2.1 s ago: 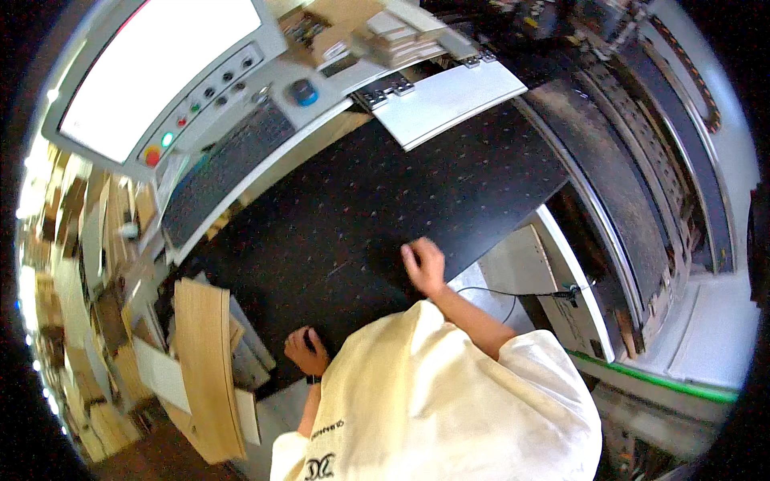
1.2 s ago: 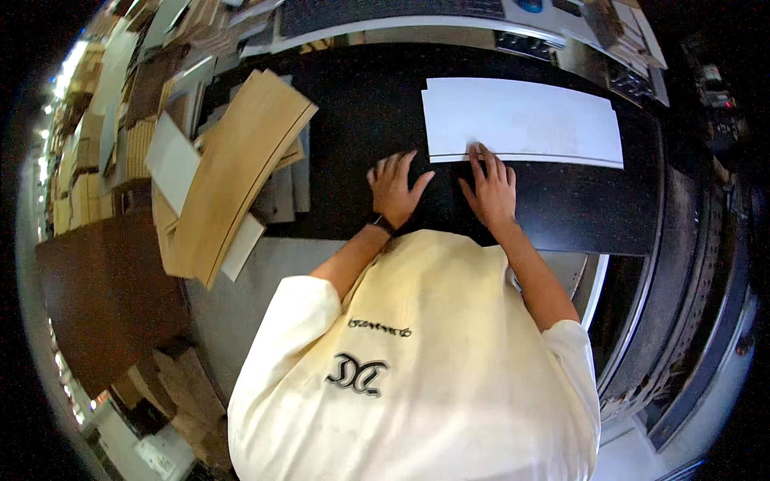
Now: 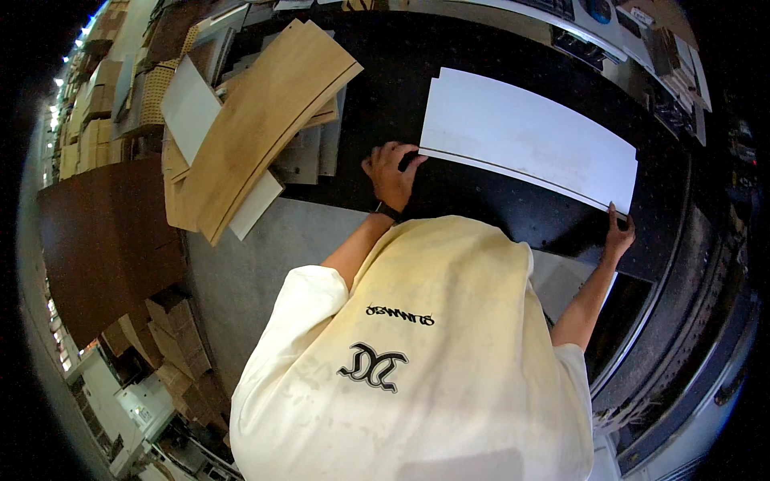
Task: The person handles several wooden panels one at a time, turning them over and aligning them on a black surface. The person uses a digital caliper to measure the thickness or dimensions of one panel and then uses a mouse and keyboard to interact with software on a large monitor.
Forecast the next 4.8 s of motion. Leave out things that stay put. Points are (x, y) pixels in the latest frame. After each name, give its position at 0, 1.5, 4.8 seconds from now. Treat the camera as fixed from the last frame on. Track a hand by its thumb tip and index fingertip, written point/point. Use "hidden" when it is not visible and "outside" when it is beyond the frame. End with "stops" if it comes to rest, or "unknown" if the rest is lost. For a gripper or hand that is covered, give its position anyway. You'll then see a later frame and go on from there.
white grooved particleboard panel: (532, 135) (618, 123) (712, 231)
left hand: (426, 160)/(413, 150) (562, 269)/(555, 219) (678, 355)/(733, 317)
right hand: (610, 207)/(629, 215) (632, 211)/(626, 200) unknown

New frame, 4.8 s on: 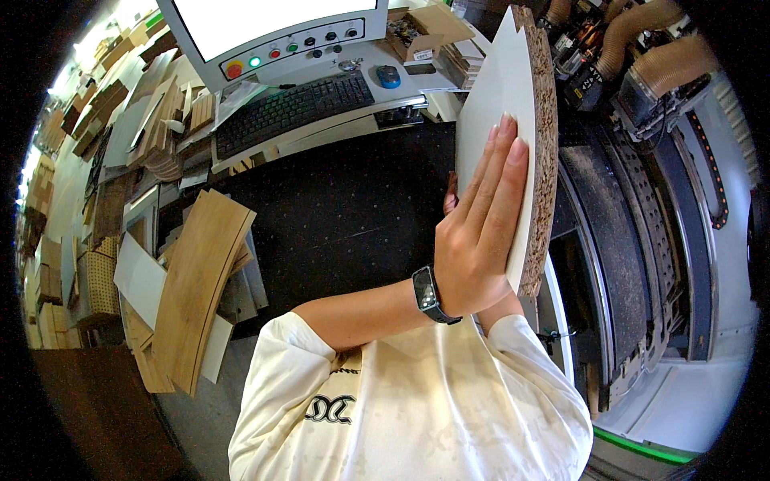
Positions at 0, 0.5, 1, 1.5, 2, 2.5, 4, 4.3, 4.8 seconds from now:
white grooved particleboard panel: (503, 132) (497, 132) (468, 144) (451, 137) (430, 147) (424, 152) (495, 165) (487, 156) (397, 206)
left hand: (530, 206)/(510, 135) (518, 205)/(501, 135) (480, 208)/(442, 146) (452, 197)/(446, 188) (387, 173)/(377, 162) (414, 179)/(404, 169) (517, 259)/(539, 191) (502, 277)/(542, 199) (366, 252)/(321, 226)

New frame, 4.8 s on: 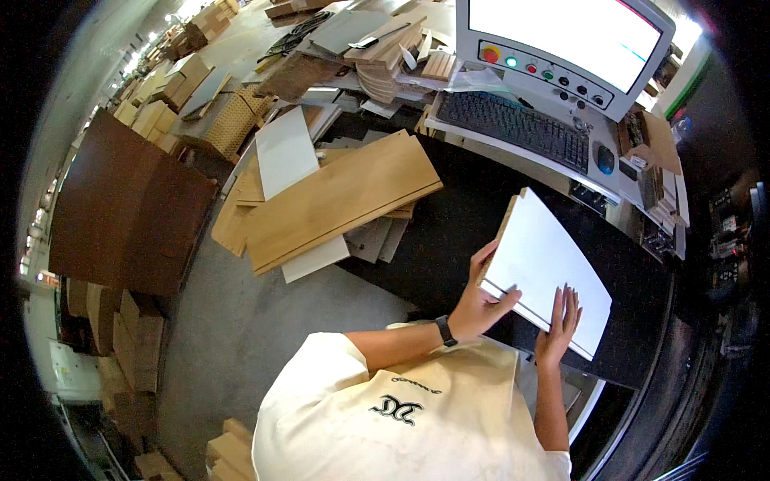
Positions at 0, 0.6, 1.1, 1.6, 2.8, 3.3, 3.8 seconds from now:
white grooved particleboard panel: (549, 271) (540, 290) stops
digital caliper: (374, 38) (374, 38) hidden hidden (416, 223) (546, 242) (575, 238)
air blow gun with black hose: (545, 457) (545, 457) (545, 457) (545, 457) (545, 457) (544, 472) (542, 412)
left hand: (517, 292)/(501, 246) (482, 235)/(483, 212) (348, 60)/(338, 54) (338, 43)/(332, 41) (413, 236)/(414, 230) (504, 264)/(503, 263) (532, 247)/(534, 249)
right hand: (556, 327)/(559, 290) (519, 327)/(543, 292) (523, 393)/(541, 386) (541, 401)/(545, 396) (519, 451)/(514, 462) (534, 478)/outside (507, 416)/(508, 419)

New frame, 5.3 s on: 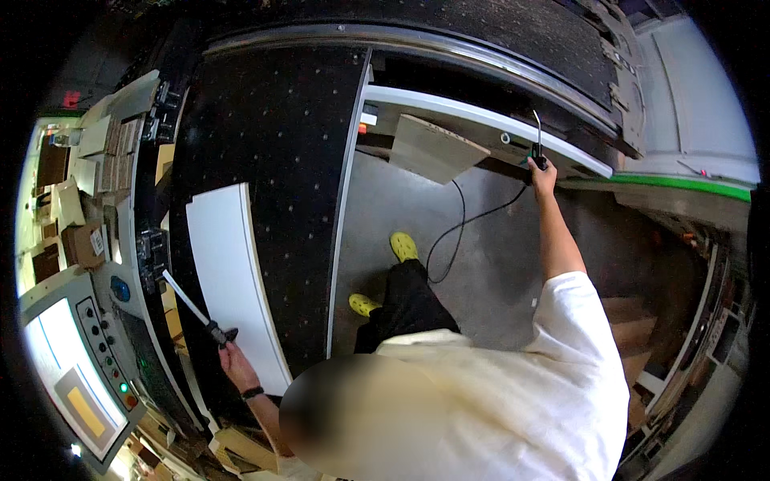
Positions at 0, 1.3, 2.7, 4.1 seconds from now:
digital caliper: (205, 320) (235, 249) (246, 234) (228, 236)
air blow gun with black hose: (538, 154) (506, 149) stops
left hand: (227, 347)/(231, 339) (260, 288)/(258, 279) (239, 273)/(238, 268) (235, 276)/(237, 263)
right hand: (525, 156)/(531, 159) (239, 247)/(247, 248) (259, 240)/(251, 230) (237, 236)/(243, 229)

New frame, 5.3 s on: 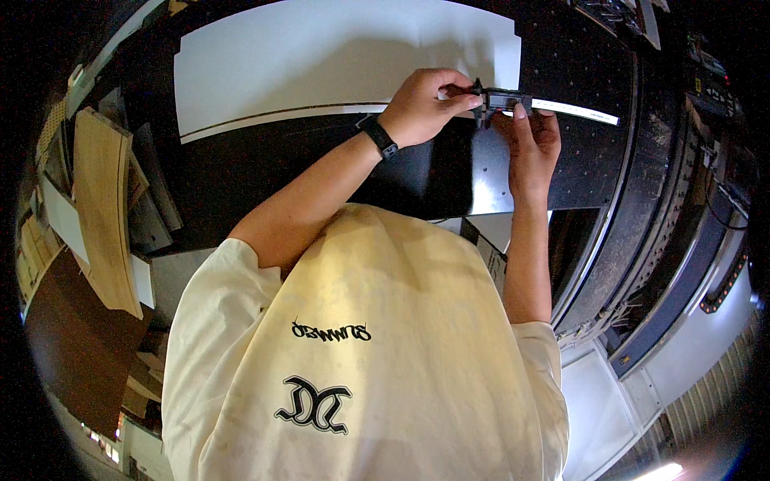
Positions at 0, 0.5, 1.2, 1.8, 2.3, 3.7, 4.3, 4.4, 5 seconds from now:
digital caliper: (532, 105) (537, 115) (548, 145) (557, 153) (558, 158) (563, 154) stops
left hand: (479, 104)/(471, 97) (460, 112)/(465, 94) (463, 122)/(473, 95) (473, 143)/(478, 106) (473, 141)/(479, 107) (474, 141)/(480, 112) (472, 140)/(480, 110) (473, 137)/(481, 110) (482, 125)/(482, 119)
right hand: (514, 109)/(523, 104) (505, 123)/(517, 113) (513, 135)/(534, 132) (524, 134)/(548, 139) (519, 127)/(544, 138) (523, 126)/(544, 129) (517, 125)/(538, 128) stops

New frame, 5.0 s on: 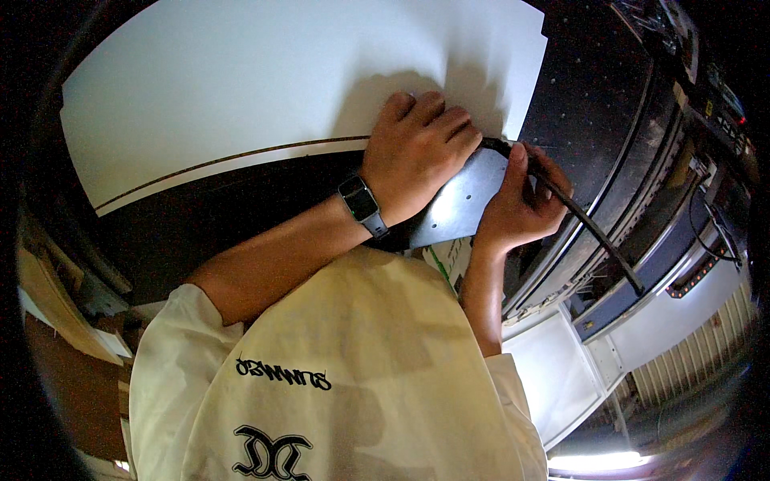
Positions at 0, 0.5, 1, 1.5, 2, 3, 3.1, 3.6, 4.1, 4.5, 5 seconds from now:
digital caliper: (561, 195) (558, 175) (552, 175) (555, 178) (555, 187) (565, 212) (566, 212) (567, 212) (569, 212) (556, 186) (551, 205)
left hand: (462, 148)/(463, 138) (498, 164)/(495, 148) (497, 171)/(494, 155) (502, 173)/(502, 160) (494, 178)/(497, 164) (449, 143)/(480, 124) (449, 143)/(480, 124) (449, 145)/(477, 128) (452, 146)/(476, 128) (488, 180)/(500, 152) (505, 198)/(504, 183)
right hand: (512, 147)/(535, 153) (569, 161)/(551, 157) (573, 169)/(548, 158) (582, 178)/(551, 160) (579, 184)/(556, 166) (524, 167)/(554, 178) (522, 166)/(553, 176) (524, 165)/(549, 175) (531, 168)/(558, 173) (581, 183)/(559, 175) (553, 193)/(545, 177)

